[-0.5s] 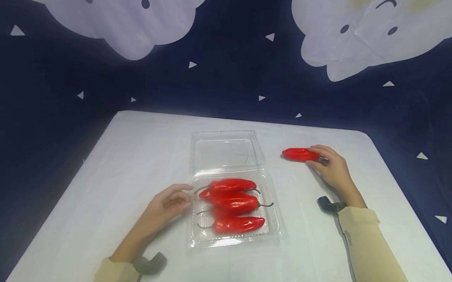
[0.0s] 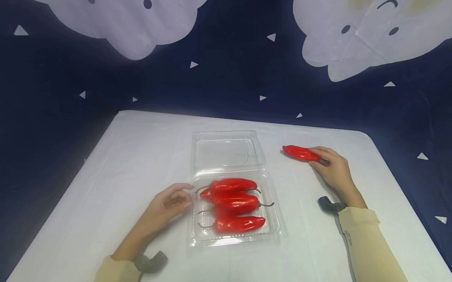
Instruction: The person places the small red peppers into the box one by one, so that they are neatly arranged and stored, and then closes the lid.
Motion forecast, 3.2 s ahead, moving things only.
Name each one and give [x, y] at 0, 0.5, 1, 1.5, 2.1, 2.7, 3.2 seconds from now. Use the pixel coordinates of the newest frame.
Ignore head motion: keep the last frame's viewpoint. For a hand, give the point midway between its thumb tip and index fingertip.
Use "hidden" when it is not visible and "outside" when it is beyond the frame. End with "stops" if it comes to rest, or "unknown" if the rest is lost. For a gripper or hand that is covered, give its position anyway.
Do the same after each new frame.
small red pepper: [302, 154] [302, 150] [282, 148] [250, 174] [229, 214] [230, 216] [233, 213]
right hand: [312, 157] [312, 155] [294, 153] [265, 177] [247, 214] [245, 222] [261, 200]

